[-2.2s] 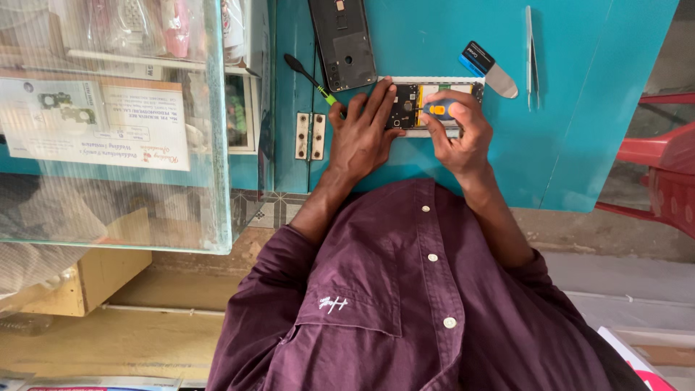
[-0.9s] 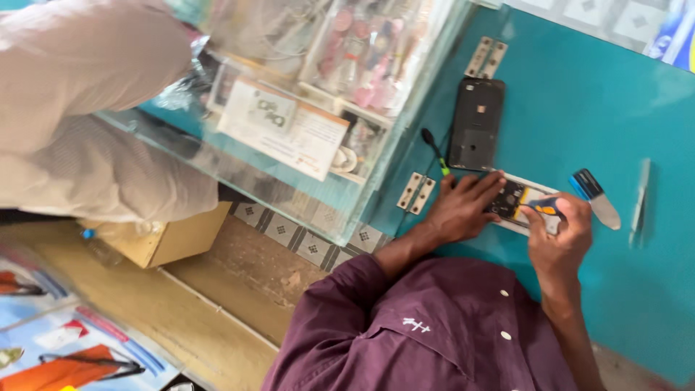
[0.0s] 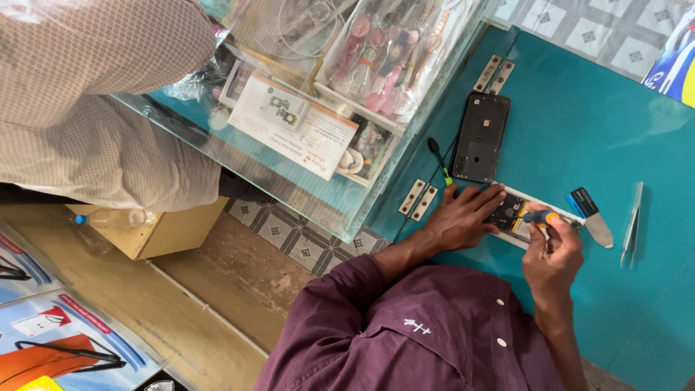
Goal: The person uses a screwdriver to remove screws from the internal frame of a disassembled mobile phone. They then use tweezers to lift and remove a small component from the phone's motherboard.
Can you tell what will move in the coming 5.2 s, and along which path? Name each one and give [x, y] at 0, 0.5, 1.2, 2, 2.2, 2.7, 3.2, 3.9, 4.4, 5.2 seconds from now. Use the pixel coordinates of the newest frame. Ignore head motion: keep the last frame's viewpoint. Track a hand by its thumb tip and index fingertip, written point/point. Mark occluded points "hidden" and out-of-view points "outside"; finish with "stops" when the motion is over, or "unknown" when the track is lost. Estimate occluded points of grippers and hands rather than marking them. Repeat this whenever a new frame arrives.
blue and orange screwdriver: [540, 217] [544, 220] [546, 221] [545, 209] [538, 210] [539, 207] [539, 209] [537, 210] [535, 234] [523, 230]
right hand: [529, 223]/[557, 218] [514, 224]/[564, 223] [523, 225]/[565, 215] [527, 215]/[562, 200] [518, 217]/[555, 203] [522, 215]/[557, 202] [518, 218]/[558, 206] [517, 214]/[551, 203] [514, 234]/[550, 227] [502, 229]/[538, 227]

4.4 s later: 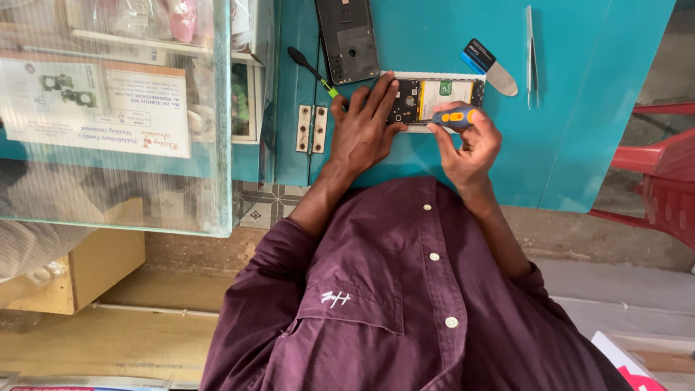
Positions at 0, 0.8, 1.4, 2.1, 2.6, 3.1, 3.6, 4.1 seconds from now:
blue and orange screwdriver: [452, 117] [436, 122] [433, 119] [435, 114] [440, 114] [433, 121] [436, 114] [436, 115]
right hand: [432, 125]/[463, 104] [417, 127]/[449, 114] [421, 133]/[447, 116] [422, 132]/[450, 111] [423, 124]/[451, 103] [416, 137]/[447, 117] [423, 125]/[451, 104] [419, 129]/[451, 106]

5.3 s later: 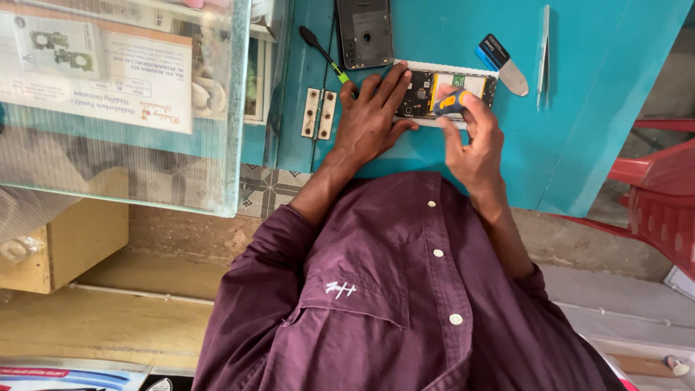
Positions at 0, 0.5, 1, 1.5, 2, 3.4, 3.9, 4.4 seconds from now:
blue and orange screwdriver: [450, 103] [457, 102] [471, 97] [444, 99] [441, 98] [428, 98] [434, 88] [434, 90]
right hand: [434, 121]/[467, 96] [432, 113]/[475, 93] [445, 109]/[495, 89] [425, 108]/[465, 91] [420, 105]/[456, 85] [417, 113]/[441, 94] [421, 100]/[446, 78] [416, 113]/[451, 82]

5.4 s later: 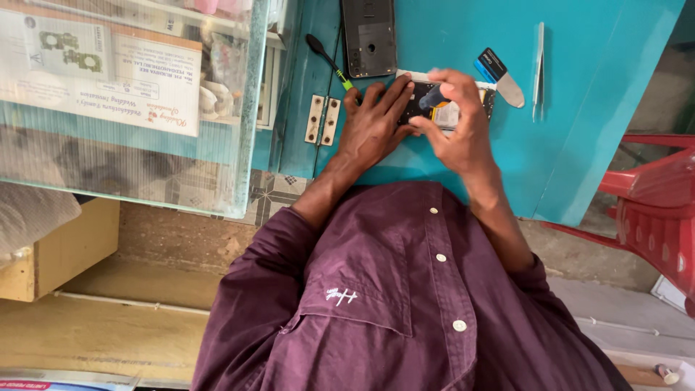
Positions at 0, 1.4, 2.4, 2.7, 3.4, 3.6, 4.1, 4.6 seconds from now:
blue and orange screwdriver: [433, 98] [439, 94] [458, 86] [451, 84] [438, 84] [436, 87] stops
right hand: [419, 115]/[448, 87] [429, 108]/[456, 83] [430, 101]/[478, 72] [428, 96]/[475, 71] [418, 96]/[451, 73] [427, 96]/[453, 76] [423, 97]/[444, 74] [415, 98]/[445, 73]

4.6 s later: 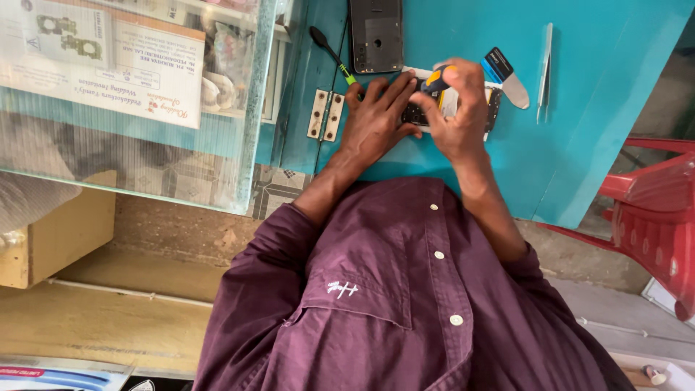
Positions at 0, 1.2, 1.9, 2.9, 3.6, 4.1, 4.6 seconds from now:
blue and orange screwdriver: [435, 81] [439, 78] [441, 83] [442, 76] [446, 81] [442, 74] [456, 70]
left hand: [417, 138]/[412, 81] [417, 137]/[410, 80] [415, 136]/[411, 76] [417, 138]/[401, 65] stops
right hand: [418, 95]/[449, 70] [425, 97]/[455, 63] [419, 105]/[456, 70] [424, 98]/[459, 64] [422, 93]/[465, 68] [427, 97]/[460, 64] [431, 86]/[478, 58]

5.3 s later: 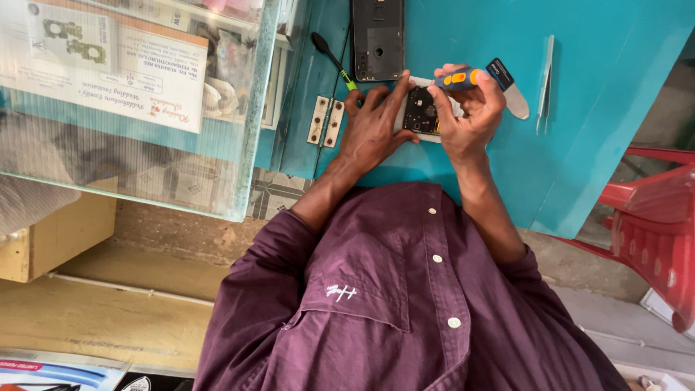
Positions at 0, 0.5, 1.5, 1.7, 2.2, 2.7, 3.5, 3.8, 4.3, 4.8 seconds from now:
blue and orange screwdriver: [455, 79] [448, 80] [442, 73] [441, 72] [443, 77] [446, 76] [451, 72] [451, 74] [442, 72] [445, 72]
right hand: [432, 89]/[479, 72] [422, 88]/[461, 72] [427, 83]/[458, 58] [425, 92]/[455, 67] [420, 89]/[456, 66] [432, 92]/[463, 65] [424, 88]/[466, 55] [423, 87]/[463, 55] stops

